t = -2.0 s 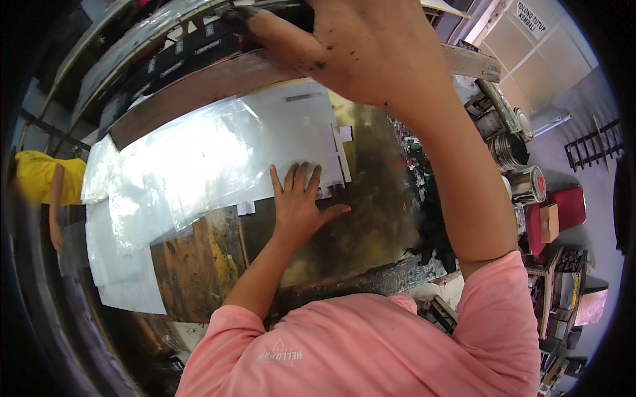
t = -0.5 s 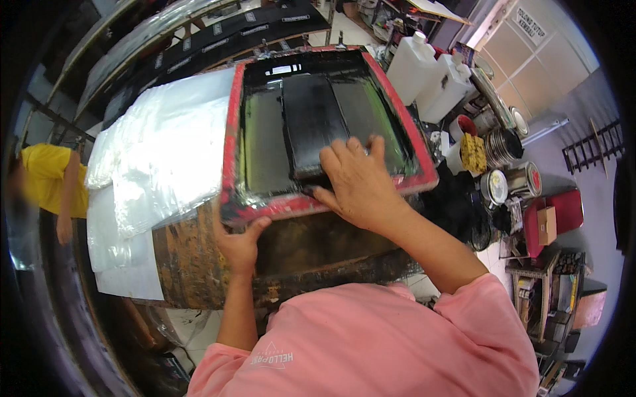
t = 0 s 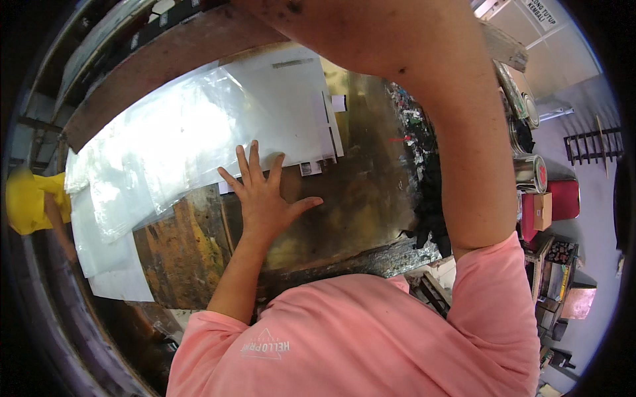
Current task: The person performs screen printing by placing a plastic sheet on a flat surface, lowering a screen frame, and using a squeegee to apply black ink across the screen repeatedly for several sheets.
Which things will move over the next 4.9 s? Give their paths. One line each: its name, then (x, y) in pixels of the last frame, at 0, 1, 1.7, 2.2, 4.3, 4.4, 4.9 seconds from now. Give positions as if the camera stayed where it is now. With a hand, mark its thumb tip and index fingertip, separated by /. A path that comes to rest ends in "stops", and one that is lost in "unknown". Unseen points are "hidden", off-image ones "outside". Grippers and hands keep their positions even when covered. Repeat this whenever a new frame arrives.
red wooden screen printing frame: (224, 35) (301, 115) (301, 113) (266, 45) (299, 111) (302, 110) (293, 118)
ink-stained wooden squeegee: (316, 169) (318, 169) (302, 79) outside (303, 67) (305, 53) (301, 97)
clear plastic sheet: (248, 127) hidden hidden (226, 134) (39, 306) (39, 306) hidden
left hand: (321, 202)/(279, 156) (262, 225)/(218, 199) (261, 232)/(214, 203) (256, 182)/(203, 160) (254, 227)/(212, 199) (258, 229)/(217, 201) (261, 234)/(225, 206)
right hand: outside (333, 168)/(320, 158) (311, 76)/(293, 62) (271, 7)/outside (315, 79)/(299, 52) (312, 67)/(298, 44) (307, 99)/(297, 88)

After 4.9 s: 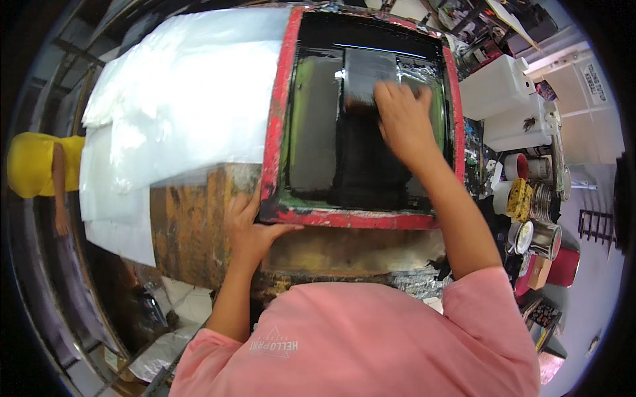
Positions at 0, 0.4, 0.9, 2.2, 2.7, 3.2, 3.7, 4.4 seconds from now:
red wooden screen printing frame: (363, 119) (377, 121) outside (458, 34) (398, 112) (365, 118) (367, 104) outside
ink-stained wooden squeegee: (380, 101) (390, 186) outside outside (406, 142) (379, 118) (399, 143) hidden
clear plastic sheet: hidden hidden (292, 106) (104, 193) stops
clear plastic sheet: hidden hidden hidden (312, 115) hidden hidden hidden (298, 106)
left hand: (295, 227)/(264, 188) (300, 212)/(259, 165) (283, 138)/(241, 111) (389, 221)/(382, 161) (293, 200)/(251, 145) (298, 232)/(261, 190) (305, 223)/(255, 174) (280, 126)/(239, 104)
right hand: (385, 106)/(378, 91) (379, 194)/(397, 174) outside outside/(517, 27) (407, 151)/(421, 123) (388, 122)/(381, 111) (408, 159)/(402, 124) unknown

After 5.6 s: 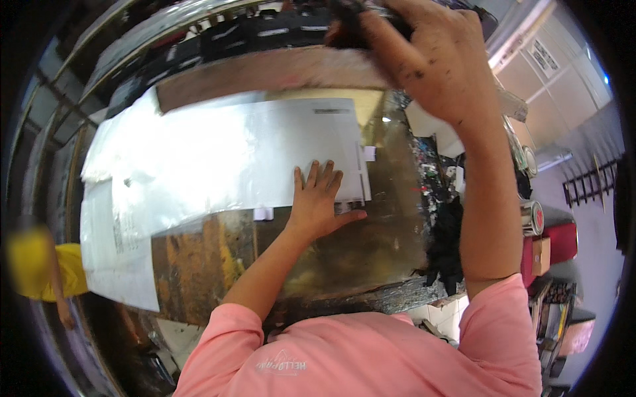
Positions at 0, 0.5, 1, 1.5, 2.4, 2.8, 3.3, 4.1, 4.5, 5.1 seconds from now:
red wooden screen printing frame: (328, 67) (368, 62) (335, 57) (332, 154) (339, 154) (306, 105) (299, 87) (345, 64) (336, 80) (340, 117)
ink-stained wooden squeegee: (373, 28) (373, 18) (376, 14) (348, 118) (351, 193) (364, 84) (371, 58) (378, 23) (355, 28) (364, 83)
clear plastic sheet: (278, 154) (305, 149) (262, 177) hidden hidden (250, 189) (194, 194) (141, 229) stops
clear plastic sheet: hidden hidden hidden hidden hidden hidden hidden (243, 156) (291, 167) (289, 170)
left hand: (360, 216)/(336, 172) (377, 230)/(358, 184) (370, 206)/(341, 164) (283, 257)/(250, 226) (279, 251)/(254, 224) (293, 216)/(238, 182) (172, 222)/(155, 213) (278, 198)/(261, 179) (365, 236)/(344, 188) (306, 202)/(267, 162)
right hand: (361, 18)/(394, 27) (366, 20)/(404, 39) (378, 25)/(405, 32) (352, 130)/(345, 105) (346, 205)/(349, 192) (362, 93)/(390, 75) (376, 50)/(395, 26) (368, 39)/(377, 18) (357, 42)/(397, 59) (358, 107)/(373, 77)

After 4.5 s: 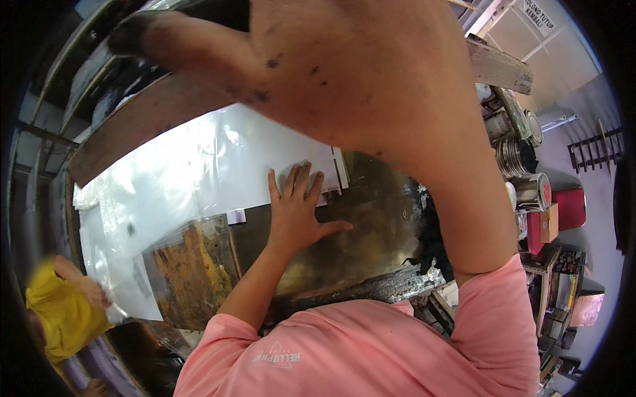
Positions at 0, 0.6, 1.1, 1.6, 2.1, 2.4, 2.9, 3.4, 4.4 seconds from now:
red wooden screen printing frame: (199, 94) (255, 119) (303, 146) (307, 144) (215, 112) (206, 34) (229, 86) (236, 97) (301, 146)
ink-stained wooden squeegee: (204, 15) (272, 68) (312, 191) (300, 89) (270, 69) outside (285, 18) (248, 25) (311, 113)
clear plastic sheet: (253, 164) (240, 176) (228, 185) (213, 198) (193, 214) (179, 177) (101, 260) (103, 273) (103, 273)
left hand: (346, 225)/(316, 176) (263, 208)/(218, 170) (267, 261)/(230, 237) (265, 262)/(222, 234) (253, 215)/(202, 192) (221, 197)/(183, 188) (185, 227)/(158, 211) (348, 221)/(318, 170) (261, 257)/(217, 227)
right hand: (202, 35)/(297, 25) (272, 101)/(284, 57) (325, 187)/(313, 180) (312, 97)/(296, 81) (268, 72)/(305, 33) outside (288, 5)/outside (186, 33)/(306, 23) (321, 120)/(307, 93)

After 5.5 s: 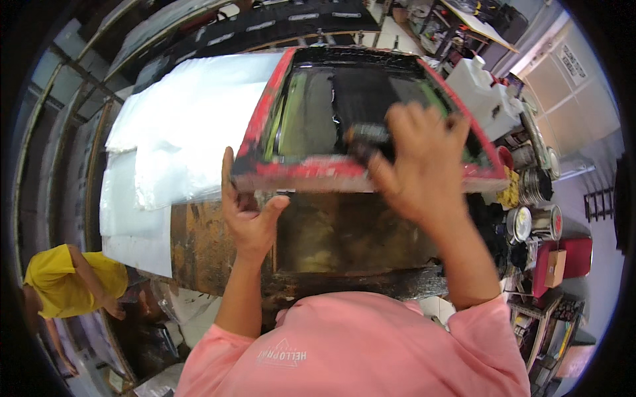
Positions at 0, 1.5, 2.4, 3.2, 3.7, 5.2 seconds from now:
red wooden screen printing frame: (358, 119) (361, 52) (353, 143) (350, 92) (313, 41) (362, 125)
ink-stained wooden squeegee: (383, 142) hidden (360, 132) (394, 85) (396, 0) (377, 133)
clear plastic sheet: hidden (314, 139) hidden (294, 160) (263, 148) (168, 164)
left hand: (296, 198)/(247, 157) (366, 217)/(351, 162) (297, 245)/(263, 206) (295, 182)/(244, 143) (238, 178)/(209, 165) (279, 199)/(238, 153)
right hand: (363, 150)/(391, 126) (372, 27)/(402, 36) (367, 127)/(361, 121) (381, 94)/(412, 71) outside/(441, 13) (384, 147)/(388, 113)

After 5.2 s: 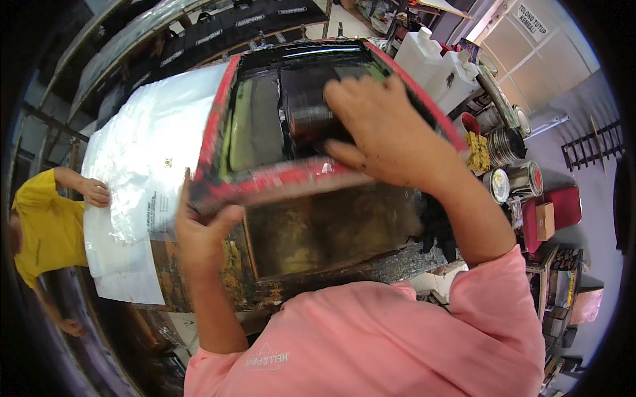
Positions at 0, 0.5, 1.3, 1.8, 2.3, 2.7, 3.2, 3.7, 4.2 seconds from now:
red wooden screen printing frame: (313, 119) (315, 135) (320, 103) (238, 52) (287, 56) (295, 51) (303, 82) (318, 138) (319, 137)
ink-stained wooden squeegee: (328, 124) (305, 72) (326, 90) outside (324, 19) (297, 6) (294, 38) (327, 176) (310, 70)
clear plastic sheet: hidden hidden (273, 168) (215, 154) (102, 233) (139, 190) stops
clear plastic sheet: hidden hidden hidden hidden hidden (269, 140) (278, 149) hidden hidden
left hand: (243, 208)/(200, 169) (278, 246)/(241, 215) (245, 188)/(195, 158) (195, 180)/(173, 174) (217, 208)/(183, 179) (356, 200)/(327, 152) (284, 177)/(241, 147) (277, 240)/(239, 209) (279, 247)/(236, 212)
right hand: (338, 137)/(336, 102) (309, 71)/(304, 66) (303, 112)/(338, 77) (321, 1)/outside (319, 18)/outside (287, 28)/(342, 18) (285, 72)/(324, 37) (339, 170)/(329, 164) (319, 77)/(309, 65)

